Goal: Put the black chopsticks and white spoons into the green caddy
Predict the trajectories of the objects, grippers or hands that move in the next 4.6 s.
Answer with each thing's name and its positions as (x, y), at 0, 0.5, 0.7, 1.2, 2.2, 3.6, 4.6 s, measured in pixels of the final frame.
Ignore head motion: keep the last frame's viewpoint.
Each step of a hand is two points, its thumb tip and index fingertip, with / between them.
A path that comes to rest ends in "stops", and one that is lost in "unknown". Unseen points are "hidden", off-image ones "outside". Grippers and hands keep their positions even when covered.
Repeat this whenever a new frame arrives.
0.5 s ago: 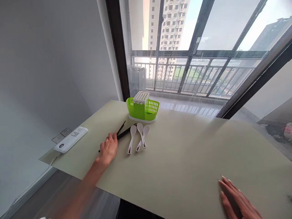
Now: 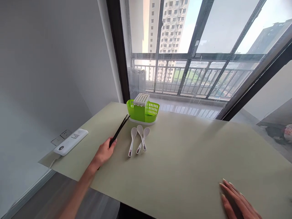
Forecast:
pair of black chopsticks: (115, 137) (151, 159) (162, 153) (171, 154) (175, 149) (162, 159) (162, 159)
pair of black chopsticks: (115, 137) (152, 159) (162, 153) (172, 155) (176, 150) (166, 162) (166, 162)
pair of black chopsticks: (116, 138) (153, 160) (163, 154) (172, 156) (176, 151) (169, 164) (169, 164)
white spoons: (136, 139) (136, 139) (136, 139) (136, 139) (136, 139) (144, 133) (195, 156)
left hand: (117, 140)/(118, 141) (157, 158)/(158, 162) (160, 161)/(161, 158) (162, 163)/(165, 156) (169, 161)/(170, 152) (141, 143)/(140, 139) (193, 168)/(192, 156)

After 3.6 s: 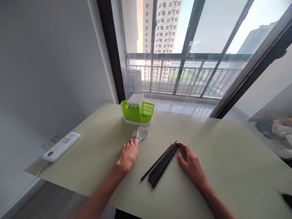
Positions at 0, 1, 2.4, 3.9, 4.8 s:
green utensil caddy: (137, 111) (137, 111) (141, 110) (182, 118) (180, 119)
white spoons: (139, 135) (190, 156) (194, 173) (199, 175) (197, 175)
white spoon: hidden hidden hidden (215, 185) (210, 176)
left hand: (137, 145)/(136, 141) (188, 169)/(187, 157) (139, 102)/(140, 100) (175, 125)/(176, 119) (152, 123)/(153, 121)
right hand: (180, 154)/(178, 143) (190, 144)/(188, 142) (188, 146)/(184, 146) (192, 149)/(186, 148) (190, 151)/(184, 151)

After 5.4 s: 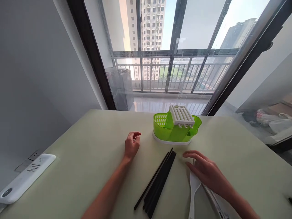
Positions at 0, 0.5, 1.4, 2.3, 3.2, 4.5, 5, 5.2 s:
pair of black chopsticks: (153, 179) (151, 179) (147, 179) (161, 152) (159, 153) (156, 141) (155, 134) (165, 101)
left hand: (139, 136)/(141, 135) (139, 137)/(143, 137) (140, 138)/(144, 138) (151, 142)/(154, 144) (162, 157)/(163, 154) (160, 155)/(161, 151) (158, 151)/(153, 137) (157, 148)/(147, 134)

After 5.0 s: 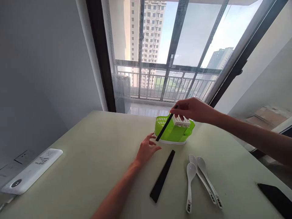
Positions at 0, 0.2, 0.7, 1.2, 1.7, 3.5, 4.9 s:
pair of black chopsticks: (165, 126) (175, 101) (169, 114) (166, 116) (167, 114) (169, 117) (169, 117)
pair of black chopsticks: (162, 175) (162, 175) (162, 175) (162, 175) (162, 175) (161, 173) (149, 147)
left hand: (161, 148)/(156, 136) (160, 145)/(151, 133) (158, 144)/(154, 138) (157, 144)/(156, 141) (157, 144)/(157, 142) (167, 164)/(164, 160) (150, 146)/(153, 147)
right hand: (169, 112)/(174, 117) (180, 89)/(185, 95) (172, 102)/(176, 106) (166, 106)/(171, 109) (164, 110)/(168, 111) (163, 205)/(159, 206) (162, 203)/(159, 206)

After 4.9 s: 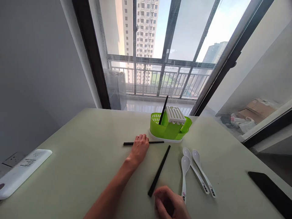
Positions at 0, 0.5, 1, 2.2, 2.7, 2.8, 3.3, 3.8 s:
pair of black chopsticks: (144, 143) (150, 141) (150, 132) (167, 98) (158, 114) (158, 114) (159, 112) (160, 109)
left hand: (145, 142)/(148, 143) (151, 142)/(154, 141) (153, 132)/(153, 131) (159, 147)/(159, 150) (158, 144)/(157, 152) stops

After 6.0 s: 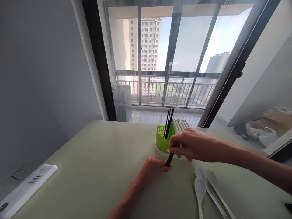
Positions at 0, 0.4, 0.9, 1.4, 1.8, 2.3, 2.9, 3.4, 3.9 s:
pair of black chopsticks: (171, 156) (170, 153) (177, 112) (168, 125) (170, 124) stops
white spoon: (219, 192) (219, 192) (219, 192) (219, 192) (219, 192) (219, 192) (223, 194) (220, 185) (232, 183)
left hand: (170, 169)/(172, 168) (170, 169)/(172, 167) (161, 153)/(165, 156) (162, 154)/(165, 159) (162, 155)/(165, 161) (165, 157)/(167, 163) (166, 157)/(168, 163) (165, 159)/(167, 164) (165, 160)/(167, 166)
right hand: (170, 151)/(174, 157) (167, 144)/(174, 153) (181, 101)/(184, 107) (164, 116)/(169, 121) (170, 120)/(170, 117) (216, 186)/(212, 183) (230, 205)/(235, 210) (231, 205)/(232, 213) (241, 206)/(237, 211)

